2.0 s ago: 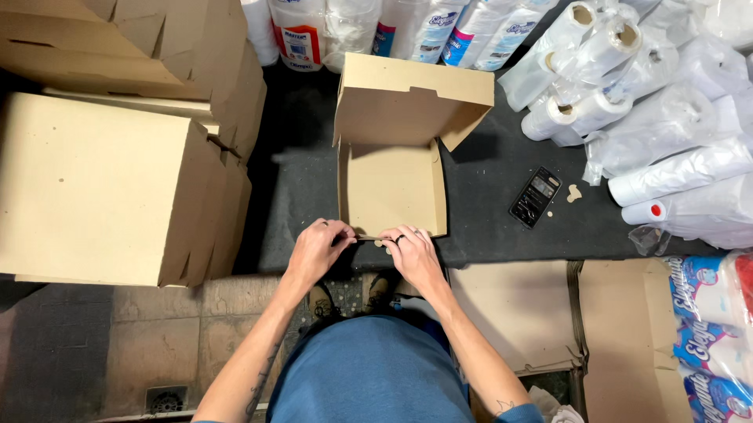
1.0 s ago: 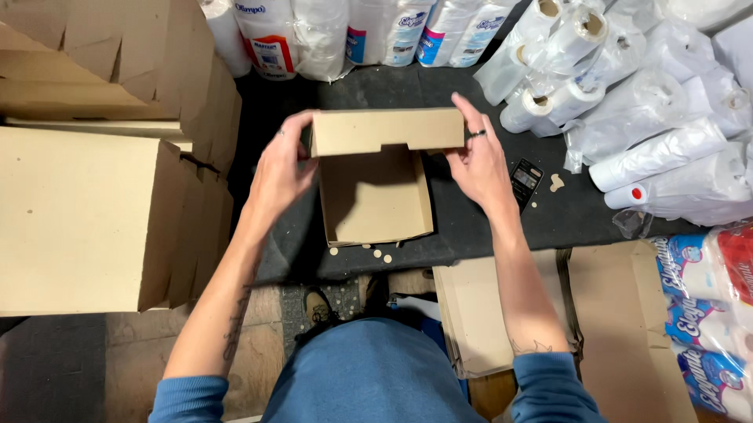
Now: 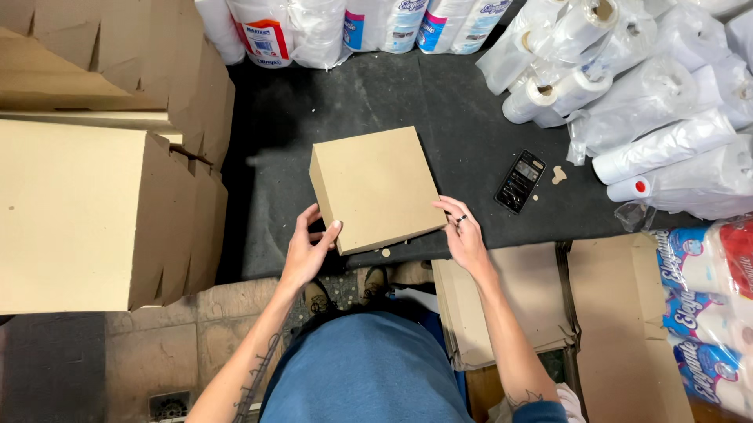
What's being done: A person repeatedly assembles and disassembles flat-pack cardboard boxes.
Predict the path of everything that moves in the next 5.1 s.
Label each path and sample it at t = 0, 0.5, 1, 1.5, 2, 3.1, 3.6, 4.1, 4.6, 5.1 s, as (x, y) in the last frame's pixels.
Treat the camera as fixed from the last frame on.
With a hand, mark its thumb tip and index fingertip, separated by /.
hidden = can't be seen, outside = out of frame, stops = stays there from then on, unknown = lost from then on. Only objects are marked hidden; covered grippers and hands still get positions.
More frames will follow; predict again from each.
brown cardboard pizza box: (376, 189) (374, 190) (373, 190) (370, 208) (259, 229) hidden hidden hidden hidden hidden
brown cardboard pizza box with punched holes: hidden hidden hidden hidden hidden hidden (649, 350) (649, 341) (681, 346) outside
left hand: (341, 223)/(316, 207) (350, 232)/(330, 220) (359, 239)/(324, 216) (327, 262)/(304, 220) (314, 332)/(310, 307) (191, 247)/(153, 225) (364, 277)/(367, 244) (344, 275)/(346, 249) (338, 276)/(340, 249) (362, 272)/(365, 244)
right hand: (452, 226)/(434, 205) (429, 223)/(440, 193) (423, 217)/(433, 198) (415, 238)/(420, 208) (328, 284)/(321, 245) (455, 284)/(455, 280) (574, 320)/(571, 319) (602, 309)/(595, 303) (650, 350)/(649, 345) outside

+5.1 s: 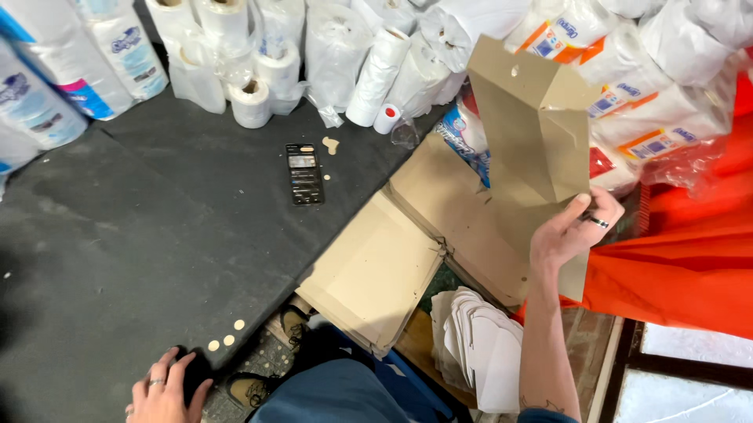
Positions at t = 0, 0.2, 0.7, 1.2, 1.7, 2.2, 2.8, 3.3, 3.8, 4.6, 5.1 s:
brown cardboard pizza box with punched holes: (535, 159) (480, 135) (10, 291) (85, 312) (110, 291) (109, 281) (111, 277) (114, 272) (102, 283) (104, 292) (90, 300)
left hand: (210, 382)/(190, 355) (207, 392)/(187, 364) outside/(163, 417) outside/(155, 400) (162, 338)/(155, 329) (176, 311)/(157, 309) (188, 304)/(168, 304) (192, 304)/(181, 303) (108, 394)/outside outside (98, 420)/outside
right hand: (588, 198)/(586, 190) (538, 175)/(534, 163) (77, 353)/(26, 380) (176, 373)/(135, 331) (205, 304)/(209, 301) (205, 303)/(210, 300) (202, 304)/(201, 295) (197, 309)/(192, 304) (212, 301)/(203, 300) (207, 312)/(196, 316) (196, 326)/(180, 330)

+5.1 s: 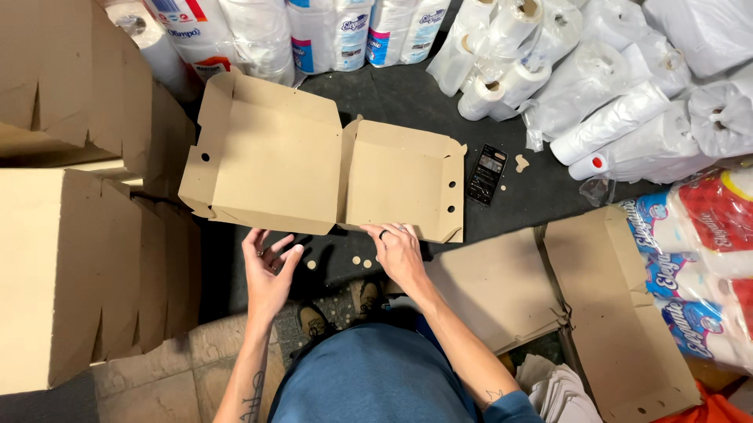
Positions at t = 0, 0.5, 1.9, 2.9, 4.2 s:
brown cardboard pizza box with punched holes: (344, 172) (355, 182) (359, 161) (353, 160) (368, 164)
left hand: (301, 251)/(262, 227) (286, 264)/(189, 232) (307, 285)/(311, 283) (321, 259)/(314, 258) (298, 258)/(303, 255)
right hand: (372, 234)/(361, 229) (414, 225)/(400, 224) (351, 246)/(350, 244) (331, 250)/(327, 249) (335, 270)/(330, 263)

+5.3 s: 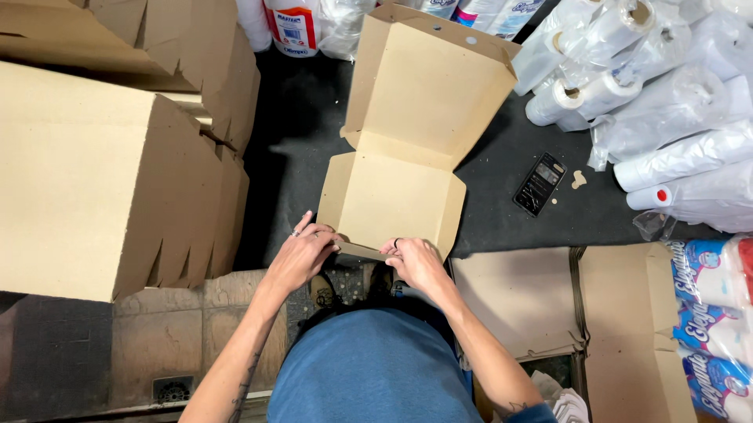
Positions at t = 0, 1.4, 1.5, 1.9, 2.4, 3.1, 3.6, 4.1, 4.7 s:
brown cardboard pizza box with punched holes: (406, 155) (371, 134) (369, 136) (354, 157) (355, 156) (365, 162) (389, 175) (398, 170) (394, 168)
left hand: (340, 248)/(340, 240) (389, 234)/(386, 233) (399, 232)/(389, 233) (425, 232)/(417, 231) (424, 235)/(419, 231) (365, 241)/(376, 218) (361, 230)/(361, 229) (376, 229)/(374, 225) (375, 227)/(373, 224)
right hand: (389, 263)/(385, 257) (408, 258)/(413, 254) (411, 256)/(416, 257) (456, 247)/(460, 242) (442, 241)/(438, 238) (471, 240)/(468, 234) (428, 243)/(423, 231) (402, 225)/(403, 223) (387, 227)/(391, 234)

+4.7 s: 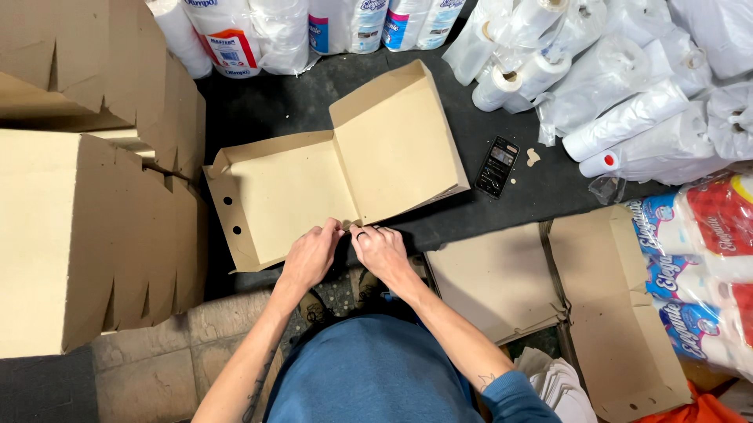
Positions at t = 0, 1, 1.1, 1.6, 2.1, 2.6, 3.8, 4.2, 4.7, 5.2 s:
brown cardboard pizza box with punched holes: (349, 174) (350, 175) (347, 173) (336, 147) (340, 143) (335, 137) (326, 139) (326, 142) (328, 147) (331, 148)
left hand: (341, 235)/(338, 232) (257, 274)/(270, 261) (253, 279)/(269, 268) (326, 257)/(331, 257) (344, 247)/(337, 246) (329, 260)/(337, 252) (310, 257)/(305, 254) (289, 261)/(287, 262) (304, 250)/(308, 249) (302, 252)/(298, 253)
right hand: (352, 232)/(357, 239) (341, 244)/(333, 240) (347, 242)/(340, 240) (344, 270)/(341, 252) (367, 252)/(364, 250) (349, 249)/(348, 251) (347, 262)/(343, 243) (334, 245)/(335, 242) (333, 242)/(332, 242) (338, 239)/(333, 239)

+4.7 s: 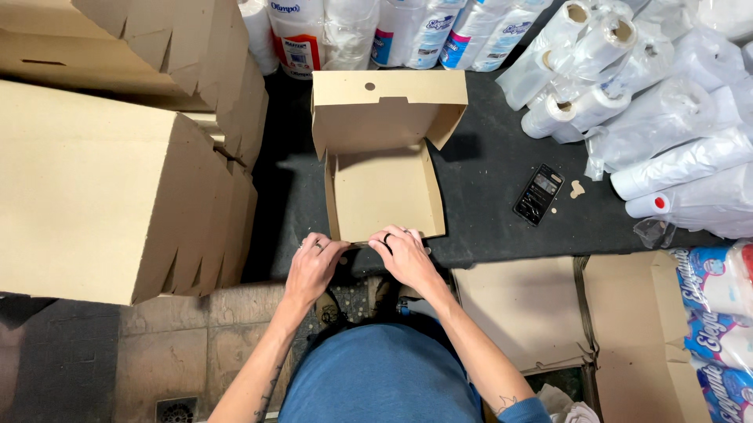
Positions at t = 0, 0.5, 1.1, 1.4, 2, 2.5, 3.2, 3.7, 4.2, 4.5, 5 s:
brown cardboard pizza box with punched holes: (379, 153) (382, 154) (383, 148) (385, 152) (392, 183) (396, 188) (391, 194) (388, 194) (395, 195) (362, 216) (47, 202)
left hand: (342, 248)/(346, 247) (340, 250)/(336, 250) (356, 248)/(353, 243) (349, 254)/(354, 253) (322, 209)/(338, 212) (324, 183)/(333, 191) (356, 228)/(334, 223) (362, 236)/(339, 227) (345, 246)/(329, 217) (277, 263)/(291, 245) (271, 288)/(280, 276)
right hand: (371, 244)/(369, 244) (376, 242)/(370, 241) (376, 245)/(371, 243) (423, 175)/(434, 158) (439, 198)/(457, 176) (443, 225)/(455, 212) (447, 218)/(453, 221) (436, 229)/(441, 230) (438, 244)/(448, 210) (406, 276)/(404, 226) (197, 264)/(223, 209)

